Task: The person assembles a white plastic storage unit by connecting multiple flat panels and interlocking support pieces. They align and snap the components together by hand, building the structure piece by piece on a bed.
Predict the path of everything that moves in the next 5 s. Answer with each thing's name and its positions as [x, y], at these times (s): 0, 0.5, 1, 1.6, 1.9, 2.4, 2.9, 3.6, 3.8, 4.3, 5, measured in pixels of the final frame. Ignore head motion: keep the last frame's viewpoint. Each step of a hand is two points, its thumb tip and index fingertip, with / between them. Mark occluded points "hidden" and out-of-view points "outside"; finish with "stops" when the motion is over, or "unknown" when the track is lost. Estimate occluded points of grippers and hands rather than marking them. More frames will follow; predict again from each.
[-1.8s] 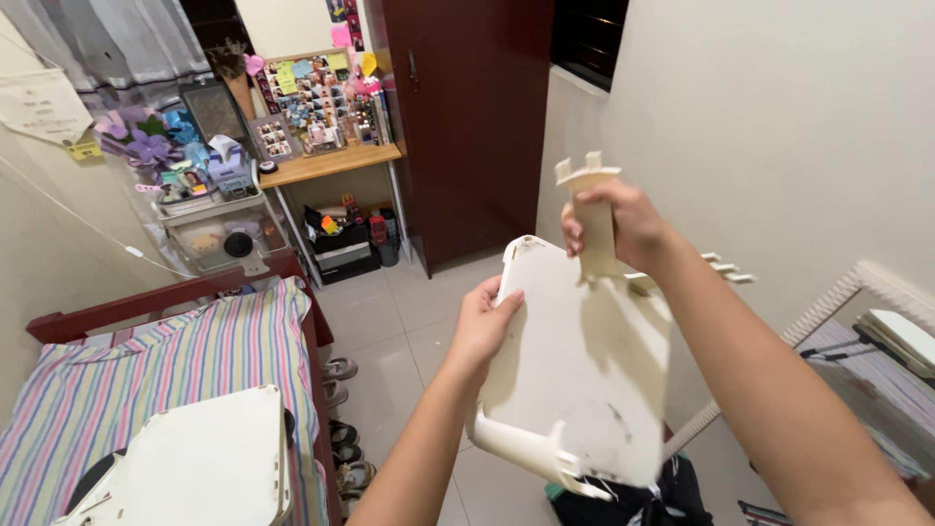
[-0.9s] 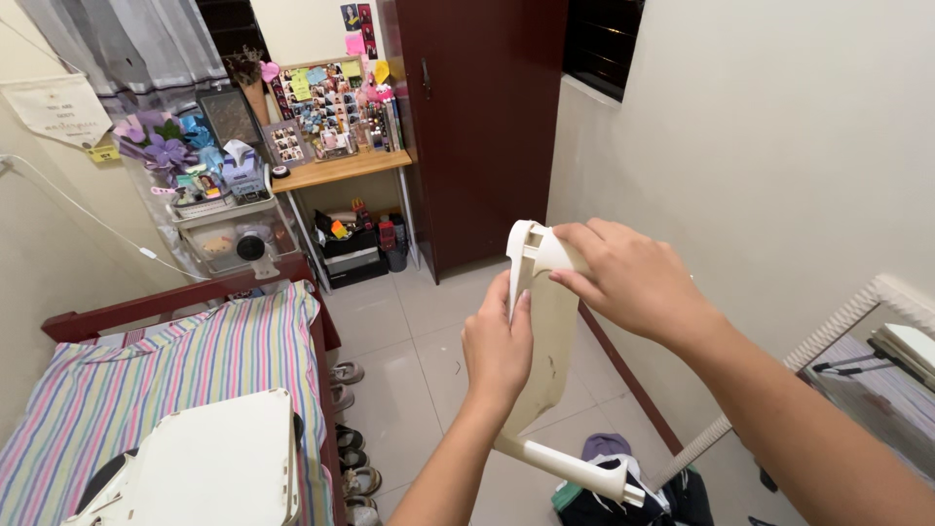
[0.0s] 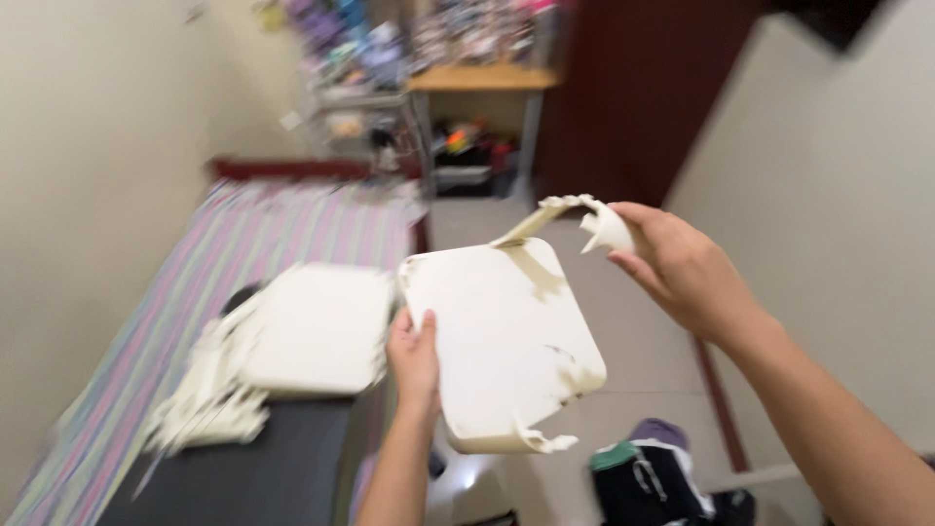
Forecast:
white square panel with attached legs: [497, 333] [236, 459] outside outside outside [165, 440] [449, 285] [597, 280] [603, 285] [595, 306] [649, 309]
white plastic support piece: [621, 234] [398, 309] [295, 468] [286, 479] [286, 479] hidden hidden hidden hidden hidden hidden
curved white plastic support piece: hidden hidden hidden hidden [223, 367] [232, 283] [492, 240] [677, 254] [686, 254] [768, 219] [767, 231]
left hand: [431, 314]/[433, 300] [115, 517]/[116, 501] outside outside outside [77, 489]/[64, 475] [431, 296]/[423, 274] [592, 298]/[583, 264] [599, 297]/[593, 266] [571, 277]/[566, 257] [634, 287]/[624, 262]
right hand: [612, 255]/[622, 205] [398, 281]/[384, 293] [288, 499]/[276, 473] [238, 396]/[217, 397] [243, 382]/[217, 382] [252, 266]/[222, 272] [476, 264]/[493, 222] [642, 280]/[671, 226] [647, 276]/[682, 230] [767, 178]/[767, 154] [835, 203]/[842, 193]

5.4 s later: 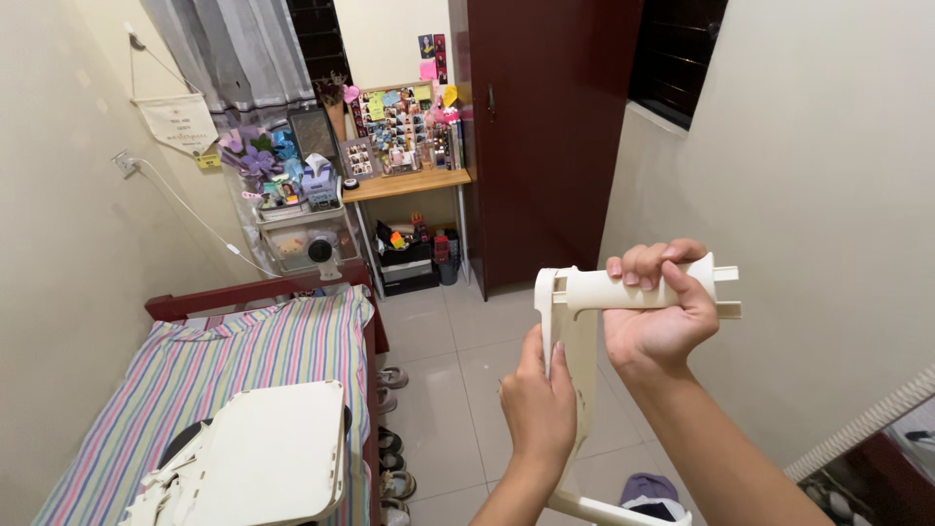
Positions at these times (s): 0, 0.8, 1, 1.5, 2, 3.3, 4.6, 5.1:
white square panel with attached legs: [577, 368] [573, 385] [566, 383] [584, 424] [586, 432] [598, 432] [576, 418] [404, 432]
curved white plastic support piece: [640, 288] [638, 273] [651, 237] [545, 225] [533, 235] [534, 225] [545, 259] [477, 273]
left hand: [559, 346]/[549, 326] [546, 345]/[540, 325] [513, 330]/[517, 318] [523, 318]/[533, 314] [518, 320]/[528, 311] [508, 324]/[520, 320] [483, 339]/[492, 333] [295, 440]/[301, 430]
right hand: [669, 270]/[674, 262] [665, 285]/[665, 252] [666, 216]/[672, 192] [530, 205]/[550, 193] [511, 228]/[535, 205] [531, 253]/[533, 262] [513, 278]/[517, 281] [436, 285]/[445, 268]

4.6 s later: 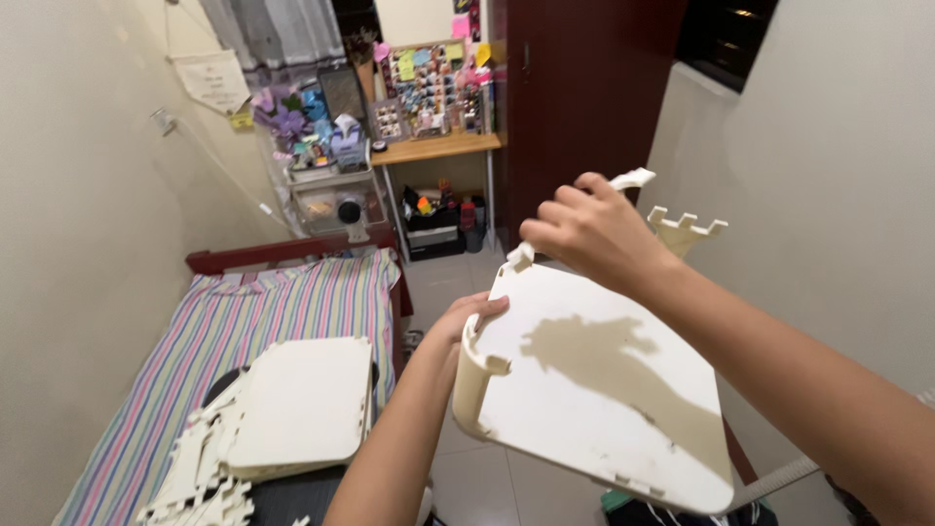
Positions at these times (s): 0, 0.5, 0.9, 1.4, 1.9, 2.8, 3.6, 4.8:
white square panel with attached legs: [599, 380] [428, 387] outside outside outside [344, 314] [524, 248] [518, 251]
curved white plastic support piece: [577, 219] [495, 236] [375, 434] outside outside stops
flat white ribbed support piece: hidden hidden hidden [232, 499] [242, 495] [542, 239] [776, 273] [697, 344]
left hand: [509, 299]/[518, 294] [325, 389]/[330, 380] outside outside outside [249, 365]/[245, 356] [451, 288]/[443, 266] [442, 284]/[464, 261]
right hand: [544, 235]/[549, 238] [466, 242]/[474, 226] [365, 450]/[341, 415] outside [255, 499]/[248, 480] [519, 241]/[525, 222] [769, 249]/[742, 257] [655, 321]/[651, 329]

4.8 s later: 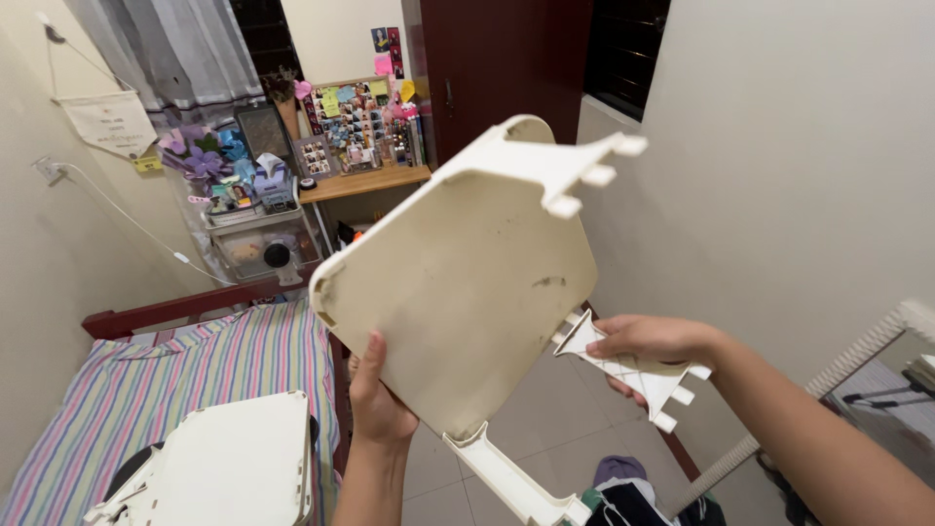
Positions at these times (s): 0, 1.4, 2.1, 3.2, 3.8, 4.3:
white square panel with attached legs: [453, 292] [421, 359] [604, 379] [575, 401] [547, 389] [310, 466]
flat white ribbed support piece: [631, 365] [518, 288] [573, 305] [510, 344] [548, 326] [382, 410]
left hand: [377, 335]/[399, 307] [337, 398]/[364, 374] [413, 382]/[410, 374] [540, 371]/[556, 341] [465, 436]/[508, 425] outside
right hand: [591, 347]/[589, 354] [525, 358]/[500, 302] [693, 260]/[669, 290] [584, 302]/[594, 323] [621, 303]/[616, 328] [397, 377]/[387, 362]

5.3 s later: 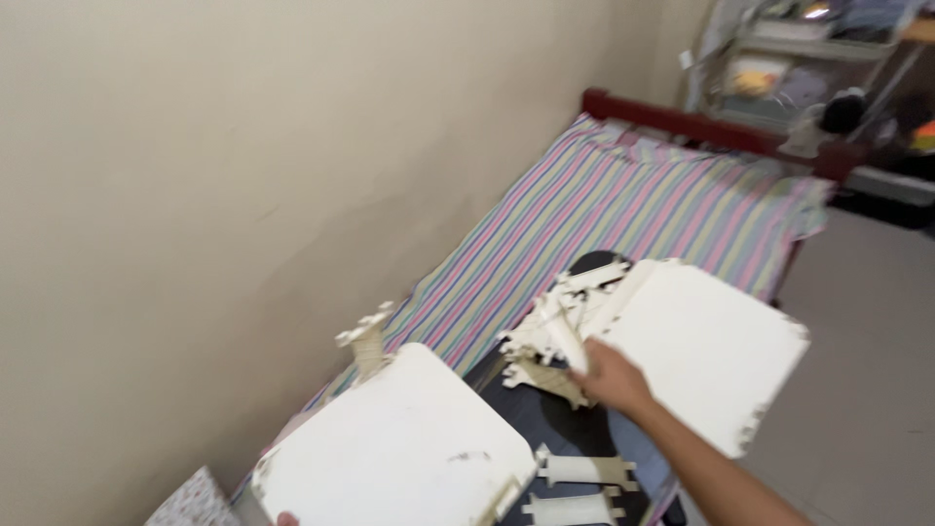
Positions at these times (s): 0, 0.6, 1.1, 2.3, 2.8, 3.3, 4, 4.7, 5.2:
white square panel with attached legs: [394, 453] [918, 521] outside outside [547, 519] outside [512, 468] stops
white plastic support piece: [584, 469] [584, 469] [584, 469] [584, 469] [601, 451] [615, 435] [629, 402] stops
curved white plastic support piece: [570, 510] [570, 510] [570, 510] [570, 510] [582, 485] [593, 464] [608, 428] stops
flat white ribbed support piece: [507, 494] outside outside outside outside hidden hidden outside outside
white plastic corner support piece: [564, 336] outside hidden outside [415, 403] [438, 435] [494, 365] [406, 448] [406, 448]
white square slotted panel: [701, 351] [701, 351] [701, 351] [701, 351] [701, 351] [701, 351] [701, 351] [682, 325] [701, 282]
left hand: [316, 477]/[323, 471] [807, 395]/[788, 377] outside [861, 462]/[869, 467] [437, 486]/[444, 475] [412, 494]/[419, 494] [460, 409]/[463, 402] [458, 366]/[450, 346] [591, 397]/[569, 373]
right hand: [571, 374]/[582, 358] outside outside outside [723, 502]/[711, 474] [603, 473]/[598, 444] [717, 430]/[732, 413] [723, 377]/[719, 383] [727, 329]/[719, 313]

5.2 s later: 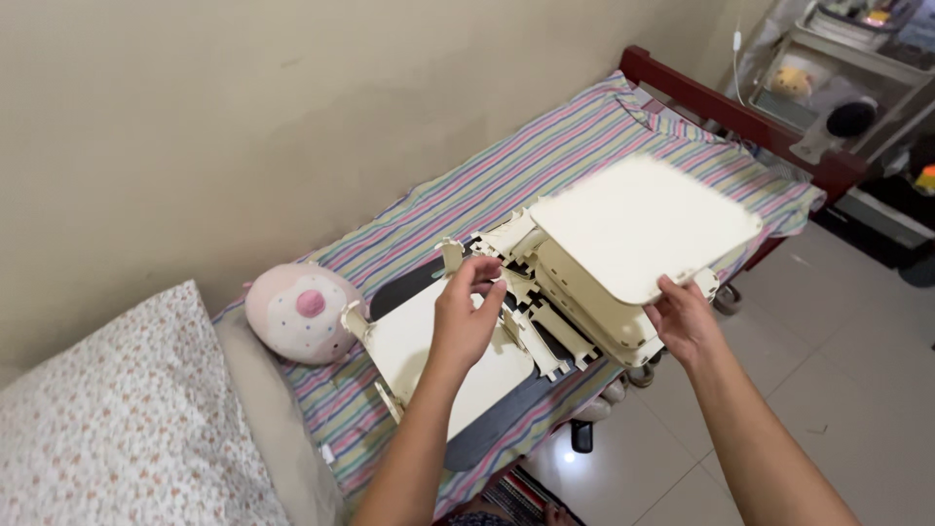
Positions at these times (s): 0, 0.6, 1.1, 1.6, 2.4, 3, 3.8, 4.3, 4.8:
white square panel with attached legs: [438, 358] [438, 358] [438, 358] [438, 358] [438, 358] [438, 358] [402, 430] [418, 411] [457, 405]
white plastic corner support piece: [356, 323] [356, 323] [356, 323] [356, 323] [356, 323] [355, 341] [353, 366] [387, 332] [497, 317]
white square slotted panel: [646, 226] [485, 244] [448, 351] [446, 308] [461, 319] [441, 351] [418, 367] [446, 373] [563, 393]
left hand: [504, 283]/[494, 262] [371, 295]/[409, 291] [358, 357]/[389, 365] [350, 332]/[373, 331] [360, 368]/[380, 363] [390, 431]/[370, 402] [341, 376]/[339, 342] [375, 340]/[362, 309] [489, 355]/[491, 294]
right hand: [659, 278]/[660, 266] [526, 344]/[532, 321] [543, 339]/[531, 338] [552, 305]/[534, 302] [529, 253]/[525, 261] [468, 268]/[477, 268] [338, 308]/[358, 323] [400, 288]/[421, 303] [560, 253]/[589, 291]

